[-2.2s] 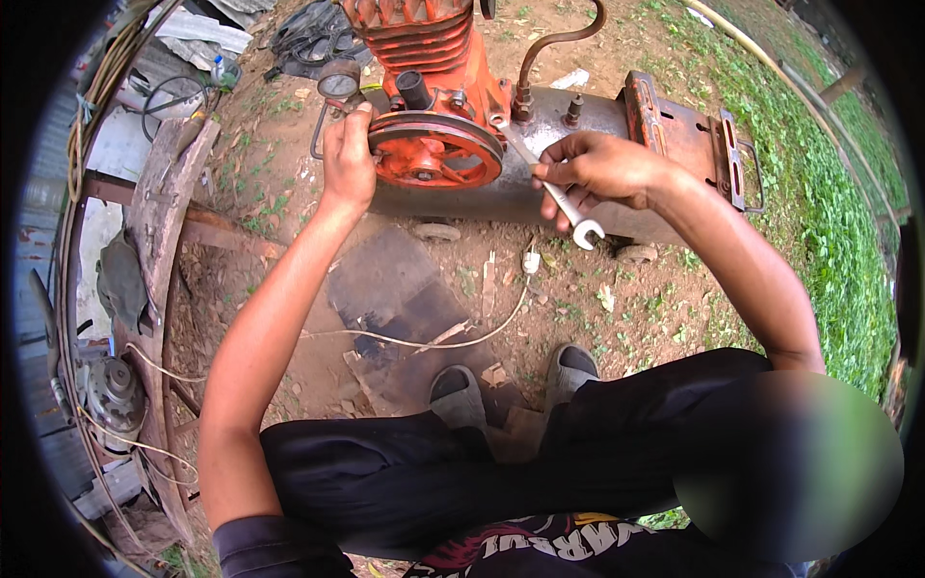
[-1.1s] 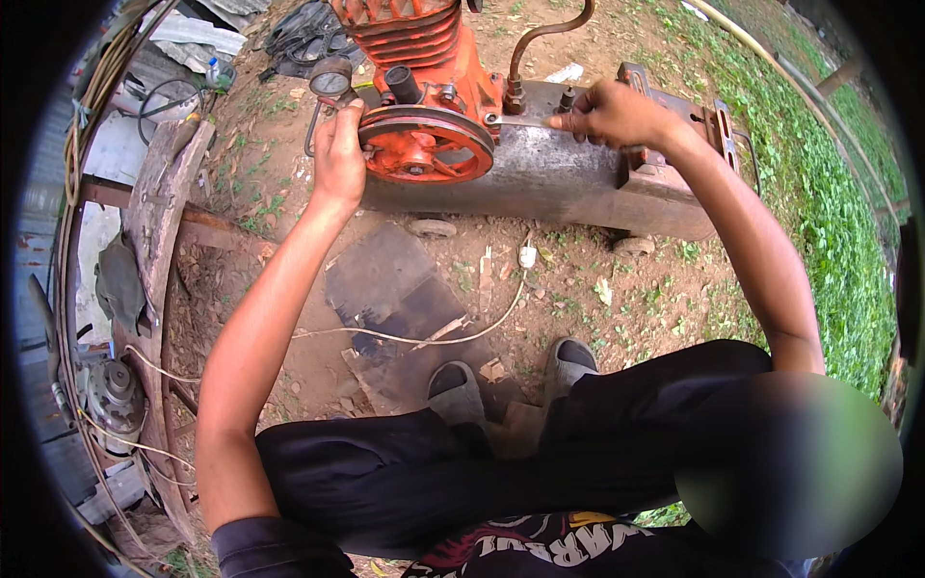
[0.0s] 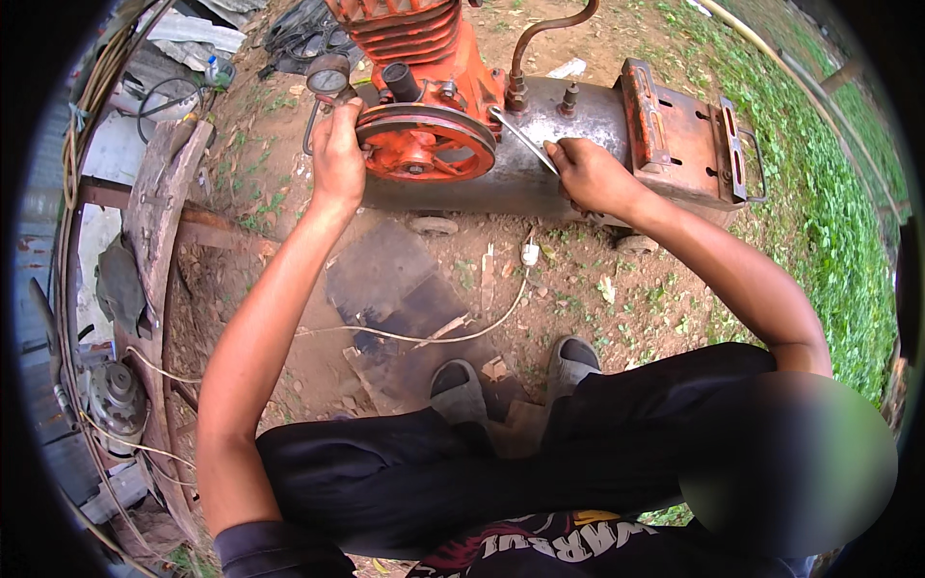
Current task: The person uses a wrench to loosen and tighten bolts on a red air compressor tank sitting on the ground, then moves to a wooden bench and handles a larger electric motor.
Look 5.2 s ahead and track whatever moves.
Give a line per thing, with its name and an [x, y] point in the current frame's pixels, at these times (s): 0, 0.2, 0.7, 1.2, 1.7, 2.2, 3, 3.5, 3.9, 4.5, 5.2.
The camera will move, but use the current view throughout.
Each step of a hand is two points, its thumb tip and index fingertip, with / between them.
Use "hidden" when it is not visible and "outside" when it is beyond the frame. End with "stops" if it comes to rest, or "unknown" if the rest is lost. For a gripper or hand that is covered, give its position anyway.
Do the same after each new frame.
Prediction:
silver combination wrench: [541, 155] [535, 128] [541, 115] [543, 126] [544, 137] [540, 135] [551, 124] [527, 142] [554, 120] [551, 110] [545, 135]
left hand: [344, 98]/[370, 130] [346, 97]/[369, 133] [347, 97]/[374, 131] [347, 99]/[376, 127] [349, 99]/[377, 123] [341, 104]/[372, 114] [346, 101]/[373, 110] [344, 102]/[374, 110] [346, 99]/[376, 125] [347, 102]/[372, 108] [347, 103]/[372, 110]
right hand: [550, 150]/[555, 167] [550, 137]/[539, 123] [568, 115]/[543, 105] [564, 123]/[550, 121] [552, 151]/[547, 141] [541, 148]/[534, 147] [560, 128]/[567, 123] [524, 160]/[533, 163] [571, 132]/[560, 120] [587, 112]/[559, 101] [578, 155]/[553, 127]

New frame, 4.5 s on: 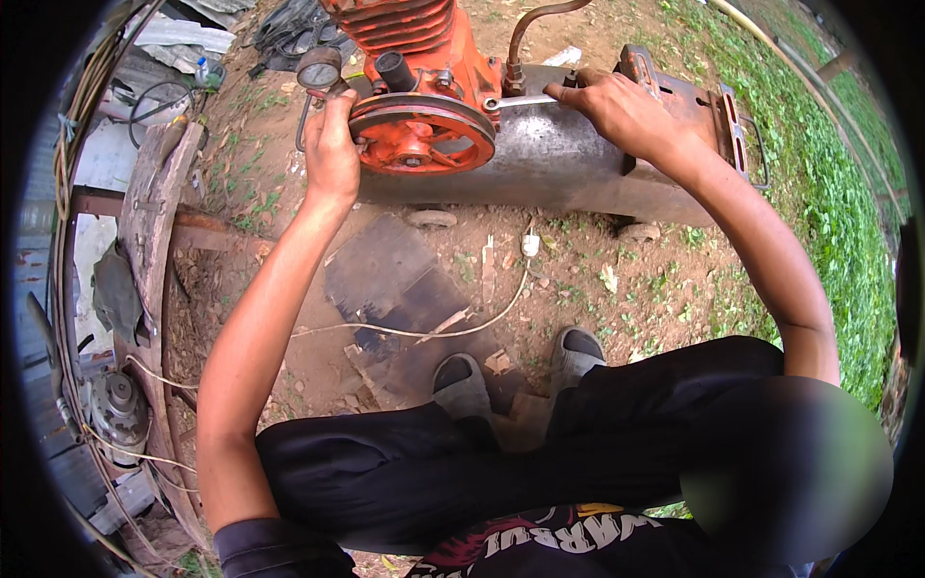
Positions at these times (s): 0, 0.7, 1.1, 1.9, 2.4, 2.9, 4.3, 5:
silver combination wrench: [549, 98] [543, 124] [523, 165] [515, 157] [535, 129] [544, 114] [519, 132] [538, 111]
left hand: [340, 96]/[365, 101] [340, 96]/[365, 103] [340, 96]/[367, 105] [339, 92]/[369, 106] [341, 92]/[371, 120] [337, 96]/[367, 114] stops
right hand: [586, 99]/[557, 89] [578, 143]/[551, 116] [529, 185]/[522, 182] [500, 139]/[502, 121] [547, 147]/[515, 103] [565, 122]/[505, 100] [543, 161]/[521, 117] [566, 122]/[525, 101]

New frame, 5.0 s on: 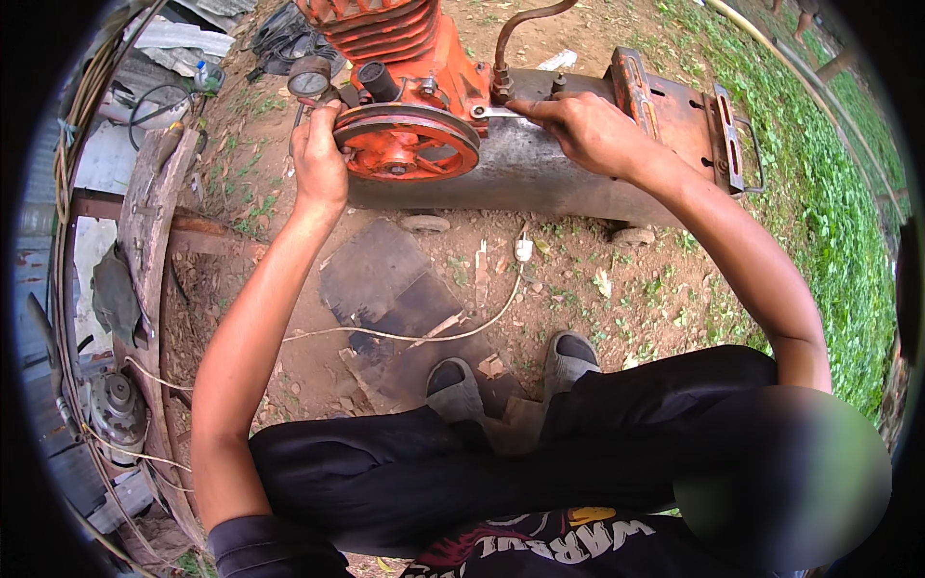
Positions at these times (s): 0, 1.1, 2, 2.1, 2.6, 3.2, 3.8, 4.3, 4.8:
left hand: [327, 102]/[355, 113] [331, 101]/[356, 133] [331, 102]/[354, 136] [331, 102]/[355, 135] [328, 102]/[354, 133] [328, 101]/[356, 130] [328, 99]/[356, 126] [328, 105]/[356, 120] [327, 102]/[353, 131]
right hand: [557, 126]/[516, 104] [546, 137]/[514, 117] [558, 126]/[520, 105] [560, 131]/[522, 108] [542, 130]/[532, 114] [550, 123]/[530, 108] [550, 119]/[542, 103] [560, 125]/[536, 110] [530, 138]/[532, 127]

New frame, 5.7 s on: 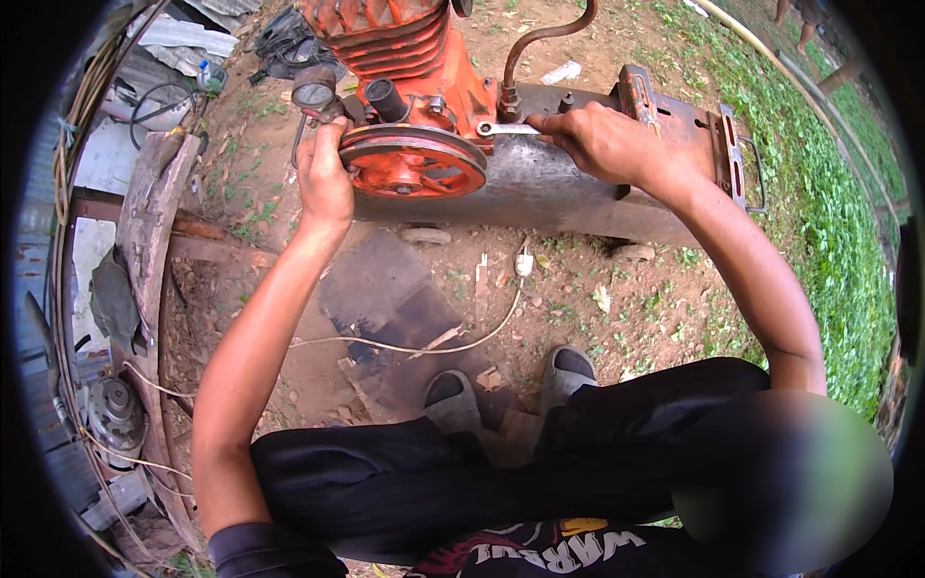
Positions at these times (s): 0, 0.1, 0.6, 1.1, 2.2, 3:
silver combination wrench: [538, 130] [537, 132] [524, 168] [544, 123] [533, 140] [532, 254]
left hand: [330, 119]/[358, 138] [330, 118]/[360, 144] [334, 114]/[362, 146] [332, 114]/[362, 142] [327, 115]/[357, 144] [329, 156]/[340, 144]
right hand: [557, 137]/[537, 123] [556, 139]/[536, 124] [526, 177]/[523, 166] [560, 151]/[546, 119] [556, 154]/[538, 125] [533, 263]/[544, 271]

